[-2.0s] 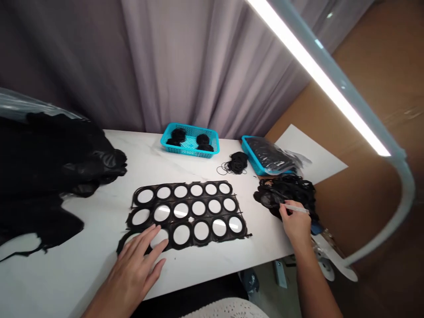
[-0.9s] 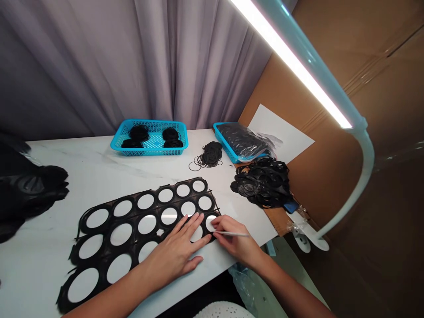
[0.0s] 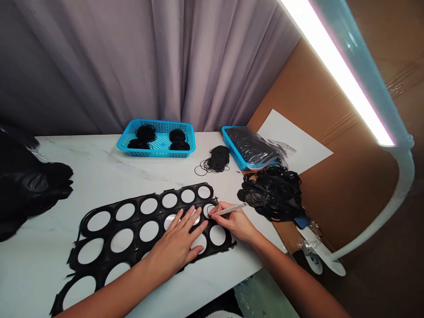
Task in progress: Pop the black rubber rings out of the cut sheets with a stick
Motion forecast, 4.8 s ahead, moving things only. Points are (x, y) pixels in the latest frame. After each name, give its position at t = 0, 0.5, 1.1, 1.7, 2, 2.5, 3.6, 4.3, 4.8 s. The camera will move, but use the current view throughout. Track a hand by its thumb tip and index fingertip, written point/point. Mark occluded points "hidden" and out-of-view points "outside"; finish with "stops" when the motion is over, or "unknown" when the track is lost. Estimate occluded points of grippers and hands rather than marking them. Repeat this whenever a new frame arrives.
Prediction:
white stick: (229, 210) (230, 212) (223, 229) (220, 189) (219, 191) (234, 163) (204, 196) (224, 169) (212, 218)
black rubber rings: hidden hidden hidden (203, 192) (203, 192) (226, 161) hidden hidden hidden
black rubber rings: hidden hidden hidden hidden hidden hidden (186, 198) (212, 165) hidden
left hand: (201, 243)/(209, 222) (201, 243)/(209, 223) (201, 243)/(209, 224) (202, 226)/(204, 206) (201, 226)/(205, 206) (198, 227)/(204, 206) (185, 230)/(187, 209) (183, 230)/(187, 209) (185, 256)/(194, 232)
right hand: (212, 215)/(214, 219) (212, 217)/(214, 221) (216, 213)/(212, 214) (206, 193)/(207, 197) (205, 195)/(207, 199) (229, 159)/(226, 163) (189, 203)/(193, 207) (215, 167)/(213, 170) (194, 226)/(198, 231)

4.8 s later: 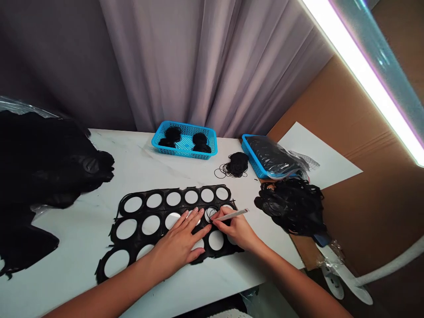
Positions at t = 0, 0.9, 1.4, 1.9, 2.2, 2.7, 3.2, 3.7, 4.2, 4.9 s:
white stick: (231, 216) (225, 240) (243, 227) (241, 249) (239, 252) (257, 218) (218, 243) (218, 251) (224, 228) (210, 218)
black rubber rings: hidden hidden (216, 240) (216, 242) (215, 241) (232, 210) hidden hidden hidden hidden
black rubber rings: hidden hidden hidden hidden hidden hidden (195, 250) (195, 251) (210, 216) hidden
left hand: (204, 247)/(213, 226) (203, 247)/(213, 227) (200, 273)/(216, 252) (200, 275)/(217, 255) (201, 275)/(218, 256) (200, 274)/(217, 256) (181, 289)/(197, 266) (181, 289)/(197, 266) (179, 289)/(196, 268) (185, 256)/(194, 234)
right hand: (214, 221)/(217, 225) (214, 222)/(210, 223) (225, 229)/(229, 236) (220, 250)/(227, 257) (220, 252)/(224, 258) (246, 207)/(242, 209) (198, 253)/(206, 257) (199, 258)/(208, 265) (213, 216)/(209, 217) (195, 228)/(202, 230)

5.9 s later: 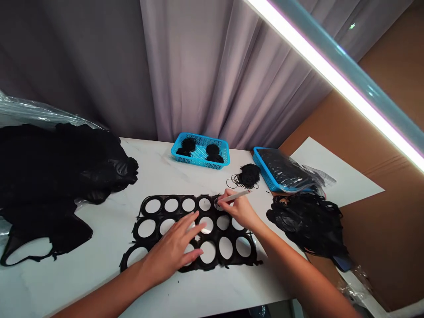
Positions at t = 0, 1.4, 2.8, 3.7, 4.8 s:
white stick: (235, 196) (222, 199) (202, 201) (202, 226) (215, 197)
black rubber rings: hidden hidden (186, 206) (187, 208) (196, 213)
left hand: (200, 247)/(208, 223) (196, 231)/(206, 214) (186, 237)/(191, 216) (185, 237)/(189, 217) (192, 215)/(193, 193)
right hand: (220, 199)/(226, 204) (208, 203)/(216, 206) (189, 209)/(195, 211) (188, 218)/(191, 223) (199, 207)/(209, 207)

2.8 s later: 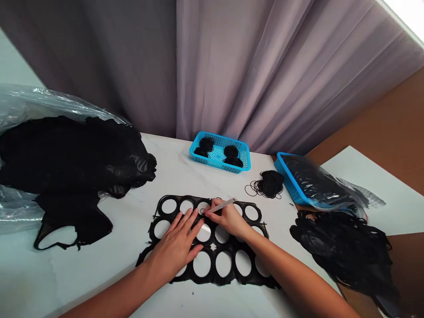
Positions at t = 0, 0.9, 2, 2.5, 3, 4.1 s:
white stick: (220, 206) (219, 233) (240, 206) (245, 208) (246, 210) (243, 216)
black rubber rings: (203, 209) (203, 212) (217, 221) (215, 216) (217, 216) (218, 227)
left hand: (201, 242)/(207, 221) (199, 242)/(205, 221) (214, 223)/(213, 198) (201, 213)/(206, 203) (217, 223)/(214, 210) (219, 231)/(215, 213)
right hand: (206, 214)/(212, 217) (204, 222)/(207, 228) (222, 216)/(231, 216) (225, 214)/(234, 215) (224, 214)/(232, 219) (225, 222)/(231, 224)

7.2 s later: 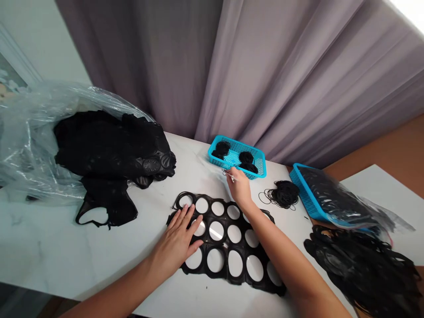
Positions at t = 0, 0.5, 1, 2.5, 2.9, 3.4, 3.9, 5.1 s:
white stick: (231, 176) (204, 200) (203, 209) (245, 208) (249, 212) (242, 225) (238, 212) (225, 193)
black rubber rings: (185, 201) (185, 201) (184, 203) (216, 213) (217, 210) (216, 224) hidden hidden
left hand: (202, 238)/(204, 217) (190, 234)/(188, 214) (189, 234)/(188, 216) (221, 211)/(218, 188) (222, 220)/(220, 191) (217, 211)/(219, 210) (190, 258)/(198, 242) (186, 262)/(194, 242)
right hand: (227, 177)/(225, 180) (190, 208)/(198, 210) (188, 211)/(192, 216) (220, 220)/(230, 220) (222, 217)/(232, 222) (229, 244)/(231, 232) (219, 221)/(229, 222) (211, 196)/(216, 199)

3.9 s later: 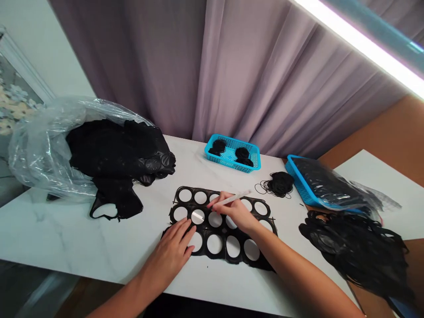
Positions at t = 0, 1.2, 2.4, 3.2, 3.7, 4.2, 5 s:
white stick: (231, 199) (220, 185) (220, 175) (192, 238) (196, 271) (194, 276) (220, 208)
black rubber rings: hidden hidden hidden (172, 244) (172, 243) (172, 243) (196, 221)
left hand: (191, 243)/(198, 229) (188, 247)/(195, 229) (178, 249)/(183, 234) (167, 279)/(176, 259) (165, 279)/(176, 260) (165, 279)/(177, 260) (184, 261)/(194, 251)
right hand: (214, 208)/(223, 208) (208, 188)/(212, 191) (206, 179)/(212, 181) (178, 251)/(185, 253) (177, 257)/(184, 267) (177, 257)/(181, 264) (204, 216)/(213, 215)

